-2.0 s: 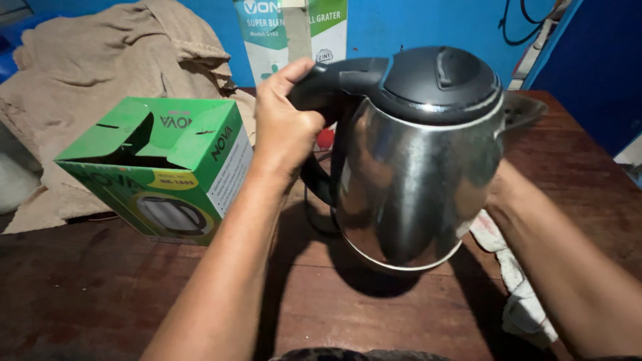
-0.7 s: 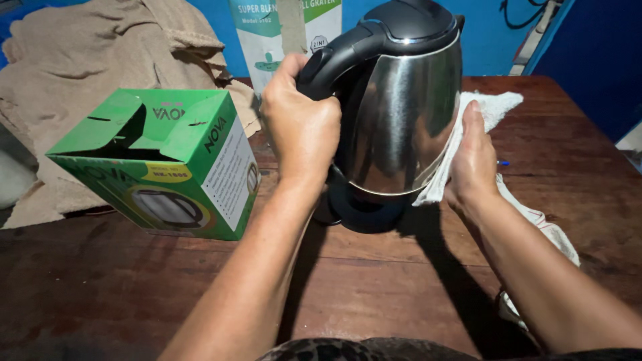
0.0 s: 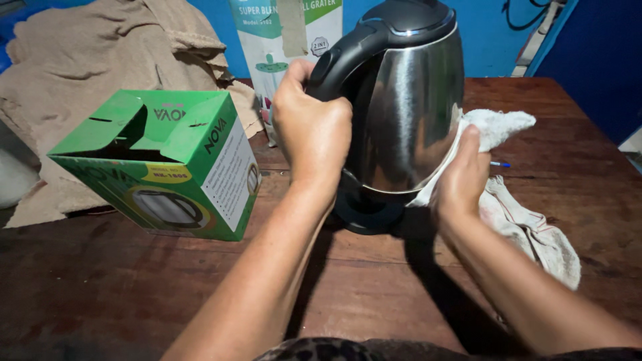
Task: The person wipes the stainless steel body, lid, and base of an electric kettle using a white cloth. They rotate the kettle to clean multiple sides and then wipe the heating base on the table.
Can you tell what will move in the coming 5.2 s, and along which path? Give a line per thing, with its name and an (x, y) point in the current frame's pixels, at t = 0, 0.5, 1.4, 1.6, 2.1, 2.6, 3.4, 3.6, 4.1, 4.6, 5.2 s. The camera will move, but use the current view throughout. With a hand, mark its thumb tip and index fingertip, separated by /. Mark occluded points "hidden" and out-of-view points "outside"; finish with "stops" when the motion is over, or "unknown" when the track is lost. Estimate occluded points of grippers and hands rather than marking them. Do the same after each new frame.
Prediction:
stainless steel electric kettle: (401, 102) (402, 87) (405, 93) (400, 95) (394, 86) (394, 85) (417, 109) (416, 118) (432, 105) (421, 90) (435, 90)
white cloth: (466, 140) (423, 160) (423, 180) (396, 216) (379, 222) (379, 222) (379, 222) (384, 225) (353, 131) (398, 133) (385, 64)
left hand: (332, 101)/(326, 77) (367, 100)/(354, 85) (390, 83)/(370, 89) (388, 86)/(364, 92) (372, 66)/(379, 91) (389, 90)/(398, 91) (327, 157)/(327, 165) (381, 243)/(362, 209) (330, 132)/(329, 126) (425, 169)/(425, 152) (411, 78)/(404, 56)
right hand: (473, 127)/(444, 137) (429, 190)/(424, 136) (432, 171)/(439, 152) (405, 201)/(409, 183) (419, 110)/(396, 95) (404, 89)/(404, 91) (467, 100)/(473, 95) (470, 105)/(477, 103) (482, 96)/(488, 98) (461, 102)/(467, 103) (440, 96)/(448, 105)

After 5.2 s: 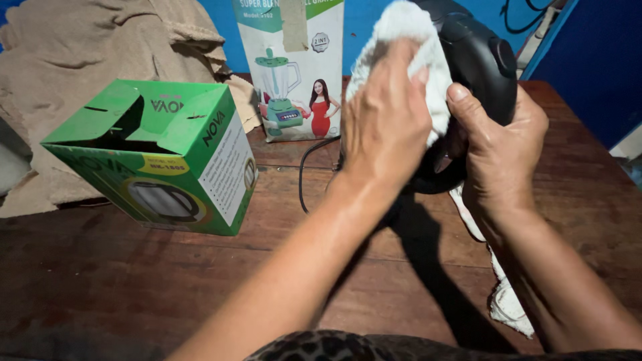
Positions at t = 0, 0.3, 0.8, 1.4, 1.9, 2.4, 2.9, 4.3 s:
stainless steel electric kettle: (446, 85) (444, 106) (440, 93) (444, 81) (431, 82) (443, 39) (425, 69) (425, 75)
white cloth: (401, 55) (397, 77) (392, 51) (395, 58) (393, 124) (396, 75) (379, 134) (366, 56)
left hand: (421, 73)/(415, 50) (423, 113)/(426, 98) (421, 109)/(427, 40) (419, 121)/(433, 57) (409, 179)/(436, 133) (414, 143)/(443, 86) (394, 183)/(418, 144) (360, 91)/(386, 62)
right hand: (451, 91)/(458, 101) (451, 92)/(455, 101) (447, 88)/(455, 97) (454, 88)/(462, 83) (459, 82)/(467, 86) (469, 57)/(478, 57) (465, 50)/(475, 56) (462, 55)/(467, 69)

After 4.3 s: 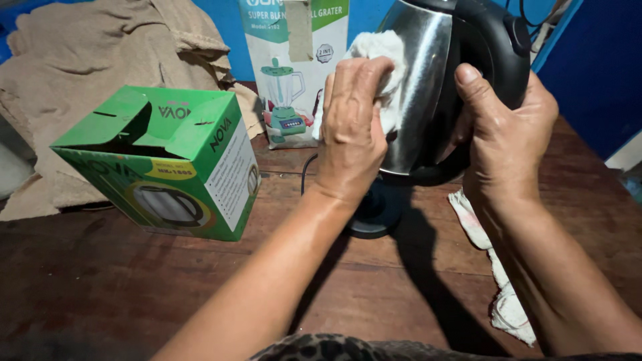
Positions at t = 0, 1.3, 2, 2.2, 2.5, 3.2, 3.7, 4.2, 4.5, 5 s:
stainless steel electric kettle: (426, 85) (418, 110) (405, 116) (412, 116) (409, 115) (420, 113) (408, 107) (400, 94) (396, 84) (385, 93)
white cloth: (376, 65) (387, 79) (361, 93) (353, 71) (377, 79) (366, 128) (352, 158) (356, 165) (376, 170) (340, 153)
left hand: (365, 100)/(390, 72) (373, 83)/(400, 54) (340, 76)/(366, 55) (376, 84)/(407, 73) (368, 84)/(398, 68) (389, 148)/(380, 98) (342, 153)/(332, 122) (335, 142)/(330, 122) (352, 153)/(337, 128) (318, 126)/(315, 112)
right hand: (461, 67)/(466, 80) (445, 100)/(455, 104) (444, 106)/(454, 108) (445, 105)/(454, 107) (447, 105)/(456, 110) (458, 98)/(465, 105) (447, 93)/(456, 104) (434, 83)/(446, 83) (424, 81)/(437, 81) (418, 88)/(430, 95)

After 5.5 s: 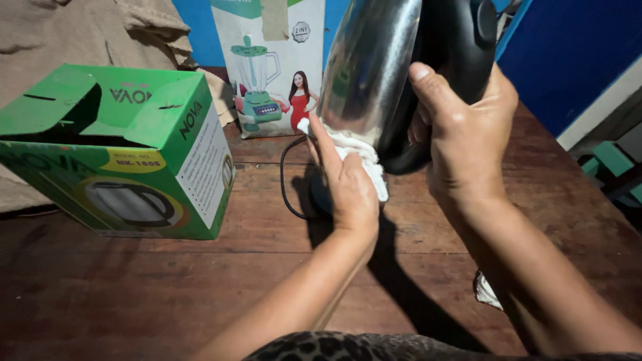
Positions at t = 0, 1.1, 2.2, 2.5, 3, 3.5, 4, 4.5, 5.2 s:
stainless steel electric kettle: (381, 70) (394, 79) (391, 72) (389, 79) (397, 77) (390, 78) (388, 75) (390, 86) (399, 90)
white cloth: (353, 155) (351, 148) (339, 131) (311, 137) (347, 146) (304, 134) (320, 152) (321, 116) (356, 51)
left hand: (353, 154)/(312, 111) (344, 149)/(325, 110) (332, 133)/(312, 93) (299, 107)/(300, 83) (331, 135)/(316, 104) (306, 97)/(313, 84) (300, 118)/(301, 111) (310, 104)/(306, 87) (349, 45)/(337, 9)
right hand: (414, 67)/(428, 68) (421, 87)/(433, 86) (418, 81)/(433, 81) (429, 82)/(445, 84) (431, 79)/(449, 82) (434, 84)/(454, 83) (432, 79)/(449, 78) (428, 95)/(442, 90) (427, 99)/(441, 94)

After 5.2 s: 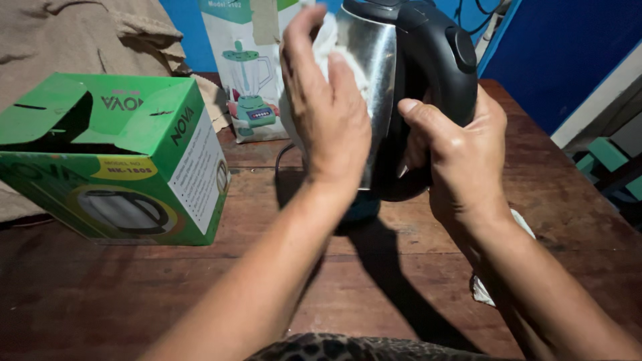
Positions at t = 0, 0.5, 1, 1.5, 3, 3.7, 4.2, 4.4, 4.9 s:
stainless steel electric kettle: (379, 98) (373, 96) (370, 100) (374, 94) (376, 84) (372, 95) (366, 110) (365, 117) (373, 117)
white cloth: (336, 62) (306, 99) (329, 56) (298, 117) (355, 177) (343, 184) (306, 179) (293, 176) (299, 188)
left hand: (329, 57)/(316, 24) (303, 50)/(309, 39) (303, 33)/(294, 1) (287, 57)/(309, 70) (318, 163)/(327, 156) (301, 169)/(313, 159) (285, 146)/(296, 146) (295, 139)/(296, 147) (299, 147)/(304, 150)
right hand: (406, 106)/(419, 101) (415, 108)/(429, 99) (407, 108)/(418, 102) (428, 102)/(441, 93) (412, 90)/(430, 84) (409, 109)/(423, 101) (412, 130)/(425, 116) (427, 138)/(437, 118) (450, 80)/(458, 91)

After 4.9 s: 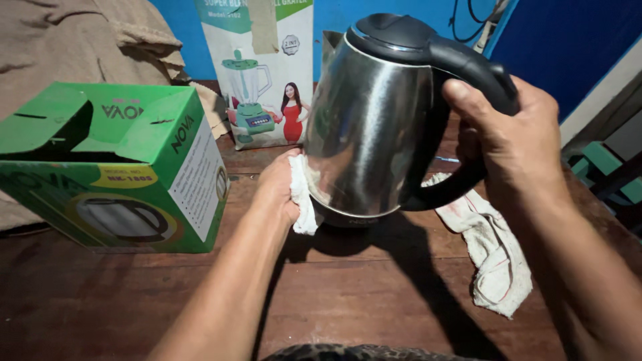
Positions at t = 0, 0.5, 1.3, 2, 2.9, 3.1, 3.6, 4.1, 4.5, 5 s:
stainless steel electric kettle: (377, 122) (355, 127) (370, 128) (367, 139) (365, 138) (366, 132) (354, 139) (360, 139) (371, 140) (369, 138)
white cloth: (302, 193) (274, 162) (301, 177) (296, 200) (287, 192) (300, 201) (280, 189) (297, 206) (293, 199) (296, 194)
left hand: (302, 152)/(306, 155) (282, 115)/(297, 114) (272, 158)/(280, 146) (288, 162)/(299, 172) (292, 155)/(306, 148) (283, 167)/(294, 169) (297, 144)/(312, 137) (286, 168)/(303, 158) (291, 159)/(294, 165) (288, 150)/(304, 143)
right hand: (452, 86)/(460, 97) (442, 96)/(452, 103) (439, 93)/(451, 99) (439, 107)/(453, 112) (444, 104)/(456, 110) (441, 99)/(453, 106) (433, 117)/(447, 120) (433, 109)/(450, 115) (446, 113)/(460, 114) (449, 103)/(467, 109)

